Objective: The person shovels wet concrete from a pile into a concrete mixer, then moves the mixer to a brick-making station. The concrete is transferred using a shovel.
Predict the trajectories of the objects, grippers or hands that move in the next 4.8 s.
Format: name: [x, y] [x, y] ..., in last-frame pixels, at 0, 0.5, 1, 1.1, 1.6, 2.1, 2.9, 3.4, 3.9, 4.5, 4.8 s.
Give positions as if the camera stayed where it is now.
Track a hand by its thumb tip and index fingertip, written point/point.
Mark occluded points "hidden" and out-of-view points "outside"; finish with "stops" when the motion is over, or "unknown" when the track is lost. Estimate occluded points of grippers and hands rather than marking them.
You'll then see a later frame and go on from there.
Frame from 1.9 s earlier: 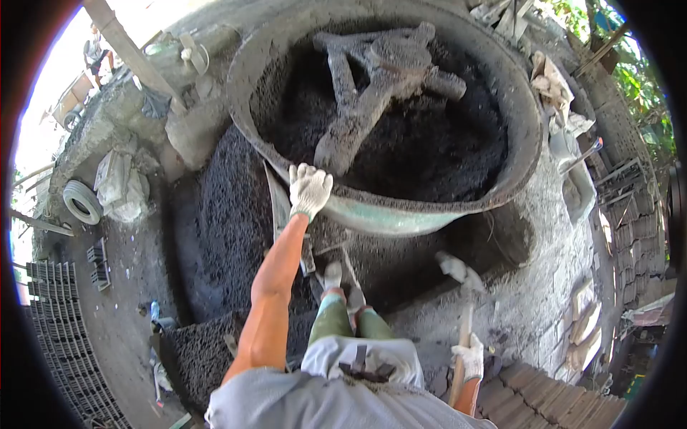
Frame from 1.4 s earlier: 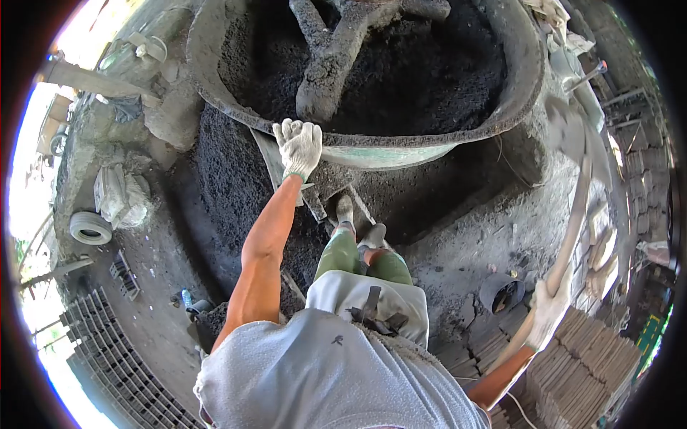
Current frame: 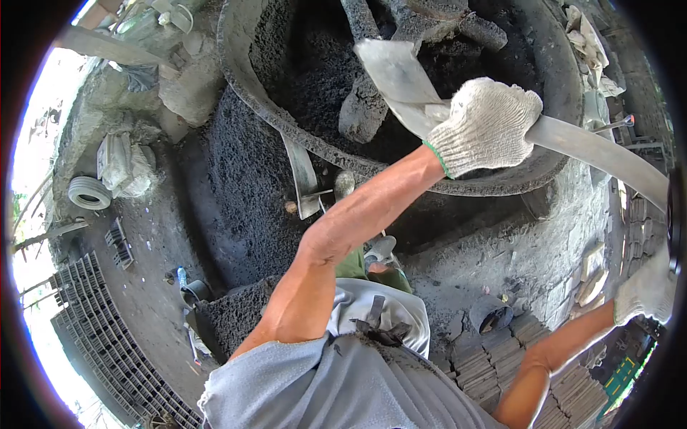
shovel with blue and orange D-handle: [531, 130] [455, 69] [381, 61] [394, 47] [406, 23] [428, 53] [356, 49] [369, 86] [315, 23] [308, 12] outside
left hand: [518, 134]/[515, 120] [433, 81]/[425, 69] [372, 74]/[368, 65] [373, 55]/[370, 44] [413, 42]/[401, 26] [433, 77]/[414, 71] [315, 85]/[309, 87] [334, 78]/[334, 79] [298, 9]/[300, 14] [334, 16]/[333, 23] outside

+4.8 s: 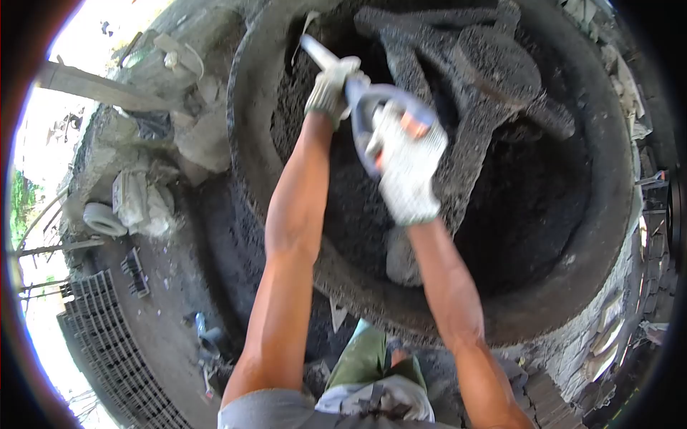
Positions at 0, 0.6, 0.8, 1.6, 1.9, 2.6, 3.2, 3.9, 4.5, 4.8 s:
shovel with blue and orange D-handle: [335, 71] [342, 72] [350, 52] [413, 141] [447, 249] [441, 180] [455, 208] hidden [574, 316] [560, 282]
left hand: [357, 62]/[358, 69] [375, 74]/[374, 83] [375, 53]/[375, 63] [372, 104]/[376, 110] [376, 219]/[360, 183] [414, 189]/[406, 176] [414, 205]/[409, 192] unknown
right hand: [381, 114]/[383, 112] [411, 142]/[417, 130] [404, 88]/[404, 94] [551, 201]/[547, 199] [550, 326]/[553, 313] [640, 209]/[640, 199] [619, 217]/[626, 209] unknown

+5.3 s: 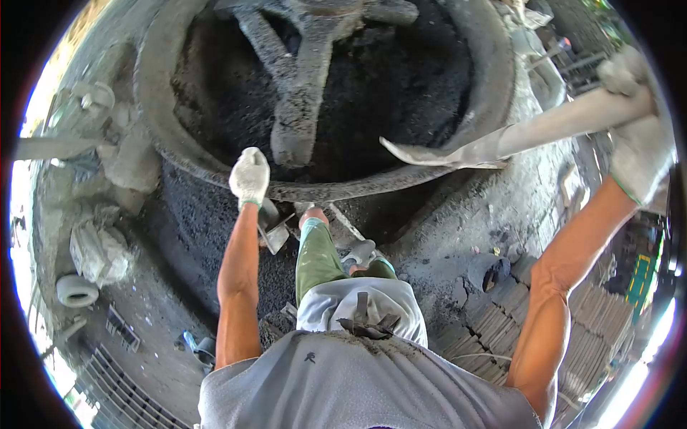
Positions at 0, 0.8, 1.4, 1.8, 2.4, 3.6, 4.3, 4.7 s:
shovel with blue and orange D-handle: [558, 123] [557, 332] [475, 380] [464, 382] [507, 358] [544, 264] [549, 273] [549, 273]
left hand: [256, 153]/[257, 152] [262, 153]/[258, 150] [474, 179]/[472, 153] [467, 170]/[471, 146] [469, 164]/[461, 149] [518, 237]/[513, 232] [549, 221]/[547, 221] [546, 251]/[545, 249]

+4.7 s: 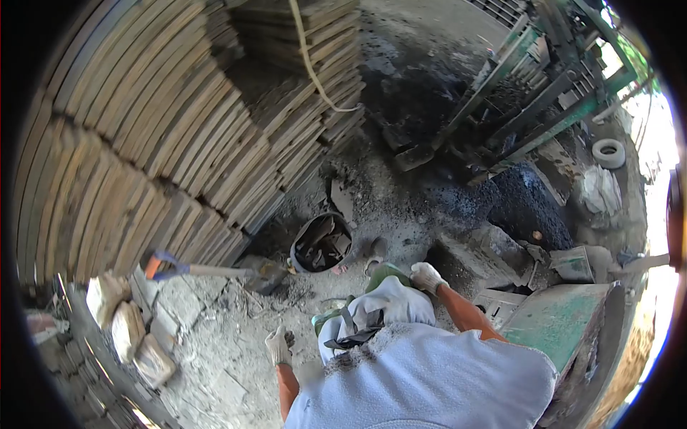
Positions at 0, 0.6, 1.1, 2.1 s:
left hand: [282, 326]/[285, 330] [353, 228]/[355, 231] [372, 145]/[374, 147] [351, 59]/[350, 61]
right hand: [412, 279]/[414, 278] [461, 214]/[460, 213] [469, 234]/[468, 232] [479, 80]/[485, 78]

